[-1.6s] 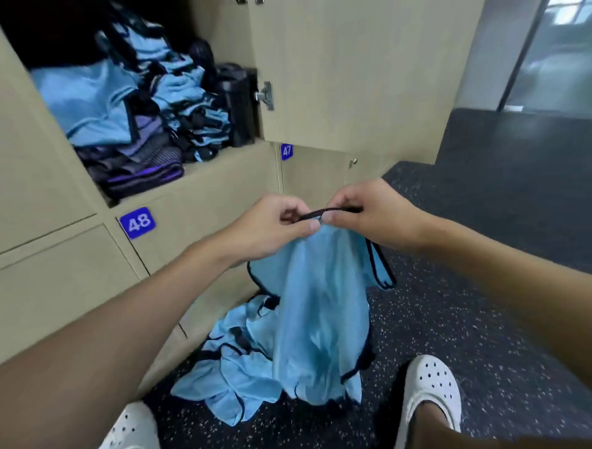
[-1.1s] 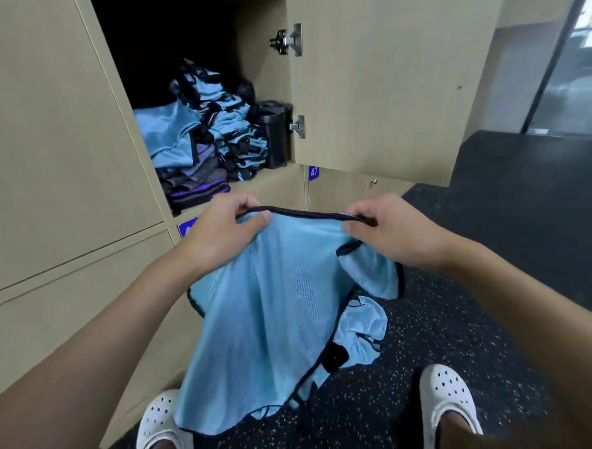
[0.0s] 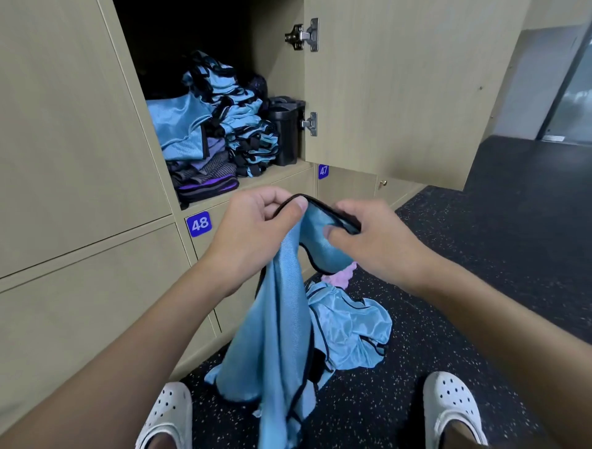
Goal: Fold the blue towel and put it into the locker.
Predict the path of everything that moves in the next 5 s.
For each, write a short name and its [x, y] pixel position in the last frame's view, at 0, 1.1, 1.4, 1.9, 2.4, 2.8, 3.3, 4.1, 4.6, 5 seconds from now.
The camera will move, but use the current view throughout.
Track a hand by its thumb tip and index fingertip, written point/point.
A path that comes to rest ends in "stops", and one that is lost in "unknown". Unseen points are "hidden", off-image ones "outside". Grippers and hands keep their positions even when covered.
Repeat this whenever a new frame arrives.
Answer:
light blue bib-like cloth with black trim: [282, 324] [310, 334] [304, 336] [307, 322] [298, 337] [299, 314] [289, 285] [303, 316] [297, 338] [299, 321]
left hand: [304, 198]/[304, 218] [297, 204]/[305, 194] [292, 195]/[307, 196] [295, 204]/[319, 180] [296, 202]/[294, 205] [278, 161]/[275, 168] [244, 143]/[240, 152] [281, 222]/[280, 236] [311, 263]/[317, 233] [282, 226]/[275, 237]
right hand: [327, 229]/[323, 230] [327, 197]/[330, 186] [294, 232]/[299, 214] [305, 212]/[309, 215] [277, 232]/[284, 218] [308, 221]/[302, 228] [316, 234]/[309, 230] [309, 239]/[308, 246] [307, 246]/[306, 260] [334, 236]/[326, 243]

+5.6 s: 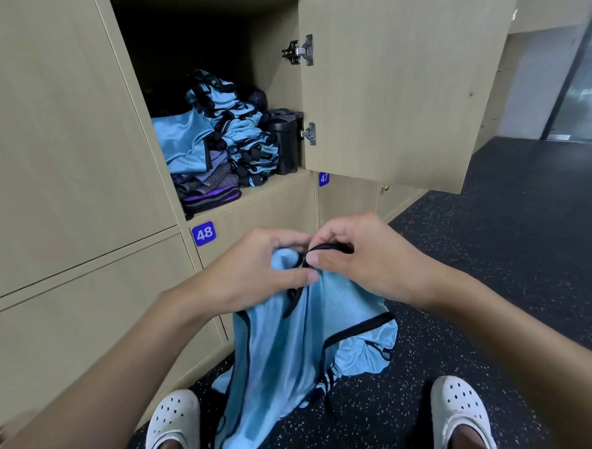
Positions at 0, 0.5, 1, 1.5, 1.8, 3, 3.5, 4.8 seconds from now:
light blue bib-like cloth with black trim: [289, 338] [305, 344] [309, 333] [307, 333] [307, 327] [310, 322] [307, 318] [314, 308]
left hand: [319, 279]/[323, 263] [290, 255]/[298, 256] [297, 234]/[313, 209] [290, 236]/[293, 203] [299, 240]/[295, 203] [276, 223]/[270, 229] [274, 217]/[247, 176] [268, 209]/[229, 171]
right hand: [307, 257]/[308, 257] [339, 225]/[331, 226] [327, 236]/[319, 226] [315, 243]/[307, 245] [302, 253]/[303, 260] [314, 221]/[347, 224] [319, 217]/[323, 188] [318, 250]/[340, 169]

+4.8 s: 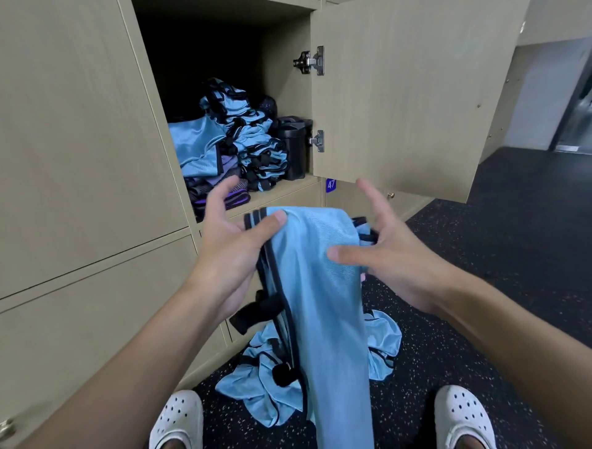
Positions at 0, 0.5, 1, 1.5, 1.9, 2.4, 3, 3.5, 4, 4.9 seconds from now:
light blue bib-like cloth with black trim: [322, 310] [321, 314] [329, 324] [314, 317] [325, 314] [335, 319] [314, 320] [320, 314] [314, 298] [318, 294]
left hand: [280, 214]/[243, 176] [290, 225]/[247, 187] [316, 274]/[275, 204] [282, 238]/[247, 200] [296, 257]/[271, 208] [300, 288]/[304, 248] [280, 240]/[290, 240] [257, 208]/[282, 237] [271, 233]/[229, 199] [284, 261]/[271, 278]
right hand: [327, 254]/[349, 177] [326, 252]/[347, 178] [332, 240]/[355, 173] [333, 235]/[365, 174] [340, 226]/[372, 183] [332, 235]/[345, 205] [327, 274]/[325, 255] [317, 252]/[348, 190] [328, 251]/[357, 183] [336, 253]/[341, 260]

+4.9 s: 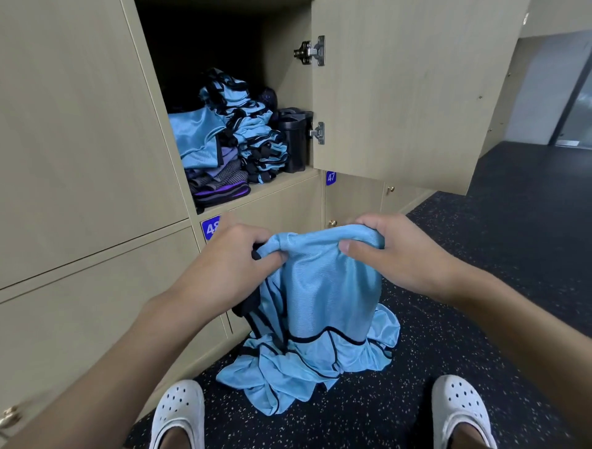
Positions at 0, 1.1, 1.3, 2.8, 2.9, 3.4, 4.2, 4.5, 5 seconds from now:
light blue bib-like cloth with black trim: [319, 282] [312, 234] [326, 230] [203, 97] [187, 94] [172, 108] [162, 122] [160, 116] [176, 113]
left hand: [286, 250]/[272, 266] [295, 213]/[292, 208] [316, 228]/[313, 211] [213, 86]/[194, 75] [198, 90]/[178, 77] [181, 115]/[163, 96] [195, 133]/[158, 118] [199, 132]/[163, 120] [237, 161]/[239, 156]
right hand: [337, 242]/[342, 248] [325, 212]/[337, 199] [320, 220]/[338, 197] [215, 116]/[210, 82] [202, 111]/[196, 79] [185, 117]/[172, 88] [166, 117]/[154, 101] [168, 112]/[157, 91] [236, 143]/[232, 139]

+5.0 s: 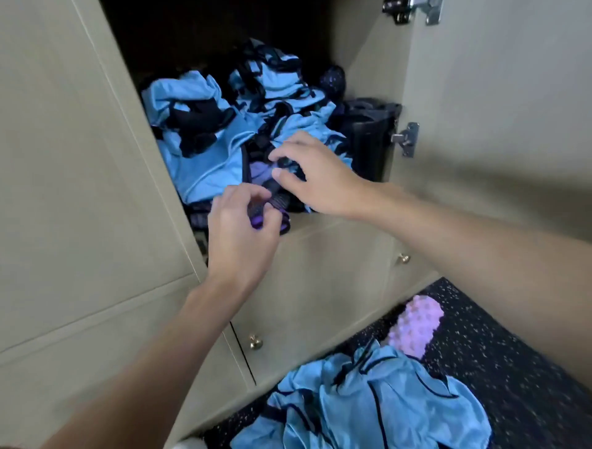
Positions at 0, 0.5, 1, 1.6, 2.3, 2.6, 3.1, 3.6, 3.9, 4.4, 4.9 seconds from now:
light blue bib-like cloth with black trim: [384, 403] [384, 403] [384, 430] [397, 418] [408, 423] [394, 447] outside outside outside outside outside
left hand: [270, 205]/[273, 196] [333, 388]/[337, 396] [362, 400]/[353, 388] [376, 330]/[383, 331] [403, 242]/[338, 279] [378, 322]/[334, 320] [348, 317]/[354, 336] [395, 366]/[369, 381] [349, 299]/[349, 299] [213, 226]/[214, 244] [377, 419]/[348, 445]
right hand: [274, 170]/[270, 160] [376, 378]/[375, 386] [381, 410]/[380, 392] [388, 339]/[388, 338] [496, 269]/[507, 294] [459, 339]/[511, 373] [401, 410]/[426, 425] [375, 430]/[410, 440] [377, 434]/outside [386, 439]/outside [396, 435]/outside

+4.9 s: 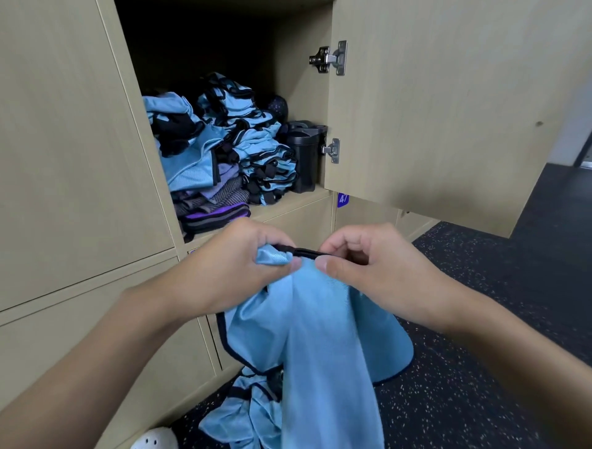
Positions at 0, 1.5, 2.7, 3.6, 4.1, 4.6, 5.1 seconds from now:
light blue bib-like cloth with black trim: [319, 347] [302, 335] [309, 347] [302, 339] [303, 342] [296, 357] [289, 342]
left hand: [306, 259]/[293, 272] [294, 260]/[298, 266] [330, 247]/[329, 258] [298, 224]/[300, 214] [299, 230]/[295, 225] [342, 270]/[342, 261] [310, 237]/[317, 238]
right hand: [315, 261]/[319, 270] [343, 251]/[336, 244] [349, 230]/[337, 230] [359, 226]/[360, 230] [348, 243]/[344, 232] [348, 255]/[322, 244] [339, 263]/[367, 262]

